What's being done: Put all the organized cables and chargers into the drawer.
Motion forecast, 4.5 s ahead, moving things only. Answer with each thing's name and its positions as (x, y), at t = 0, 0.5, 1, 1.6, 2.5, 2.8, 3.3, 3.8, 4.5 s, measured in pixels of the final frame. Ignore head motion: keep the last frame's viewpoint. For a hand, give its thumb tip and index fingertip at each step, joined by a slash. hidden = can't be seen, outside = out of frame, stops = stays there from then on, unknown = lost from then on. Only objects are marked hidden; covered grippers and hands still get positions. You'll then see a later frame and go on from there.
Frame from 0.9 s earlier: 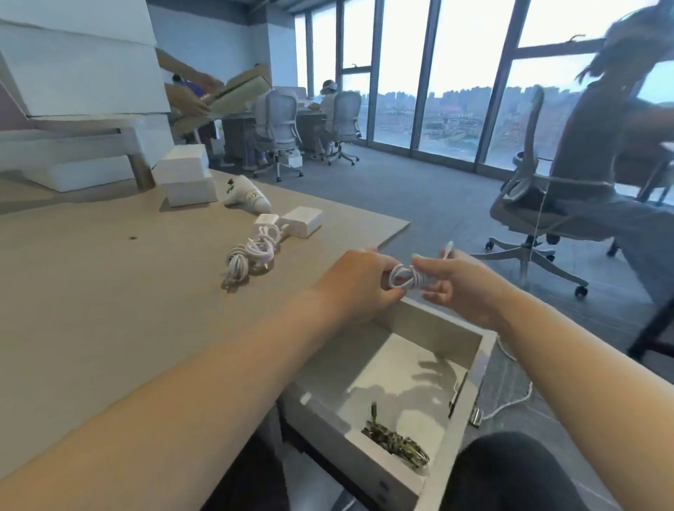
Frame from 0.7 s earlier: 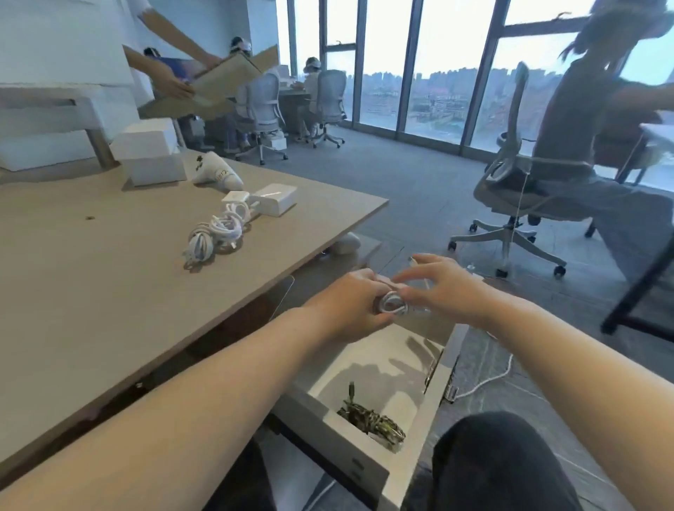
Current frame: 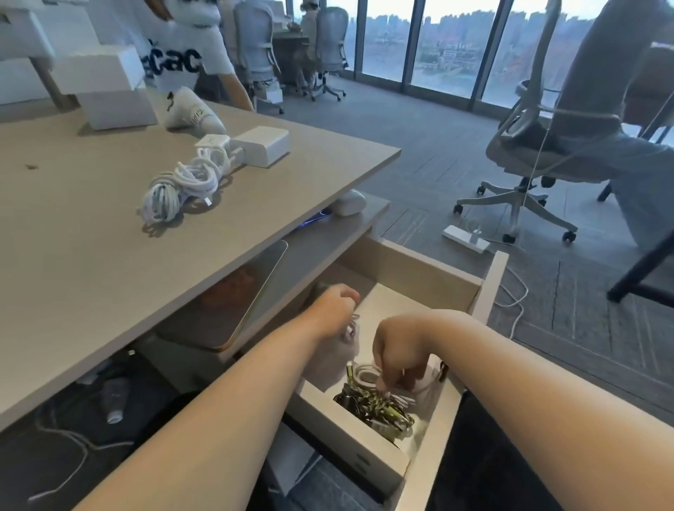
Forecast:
coiled white cable: (377, 384) (398, 394) stops
coiled white cable: (351, 330) (380, 337) (422, 383) (417, 376) stops
large white charger with cable: (260, 146) (260, 146) (260, 146) (269, 156) (286, 174) (350, 86) (397, 222) (376, 307) (367, 338)
left hand: (341, 307)/(361, 300) (387, 346)/(384, 326) (393, 363)/(395, 360) (299, 132)/(300, 136) (274, 184)/(269, 109) (370, 43)/(365, 73) (409, 208)/(402, 220) (378, 290)/(354, 290) (358, 316)/(341, 319)
right hand: (378, 388)/(391, 378) (391, 343)/(390, 333) (407, 363)/(425, 370) (335, 135)/(316, 124) (249, 181)/(269, 96) (440, 53)/(404, 80) (433, 298)/(428, 279) (422, 346)/(425, 329) (415, 368)/(412, 347)

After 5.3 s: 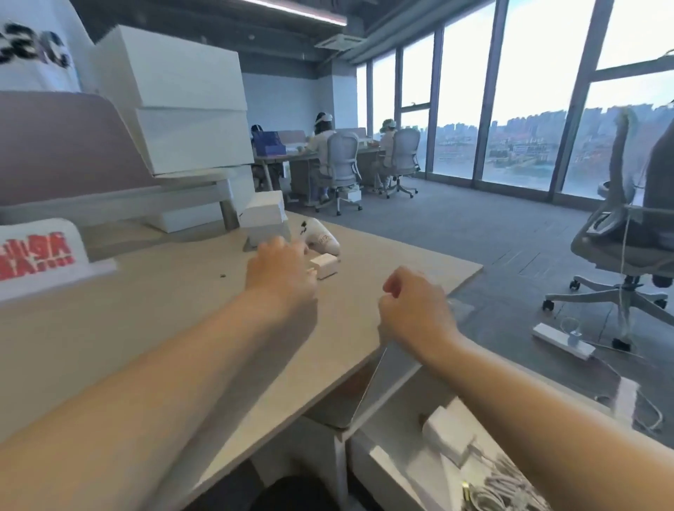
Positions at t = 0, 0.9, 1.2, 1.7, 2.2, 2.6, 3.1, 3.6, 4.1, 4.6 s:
small white charger with cable: (324, 266) (340, 285) (364, 270) (490, 322) (470, 390) (463, 405) (457, 403) (457, 403) hidden hidden
light wooden drawer: (474, 453) (474, 453) (474, 453) (474, 453) (474, 453) (474, 453) (474, 453) (461, 445) (430, 425) (405, 405)
left hand: (311, 268)/(306, 256) (346, 287)/(355, 265) (372, 281)/(368, 255) (462, 326)/(499, 305) (458, 391)/(463, 379) (450, 403)/(458, 397) (468, 357)/(495, 347) (399, 286)/(391, 263) (389, 281)/(382, 282) (384, 280)/(378, 291)
right hand: (391, 292)/(382, 284) (352, 297)/(331, 285) (406, 301)/(416, 301) (546, 383)/(547, 363) (531, 432)/(527, 426) (536, 449)/(533, 440) (557, 396)/(545, 381) (563, 415)/(580, 368) (480, 359)/(513, 336) (441, 336)/(449, 338)

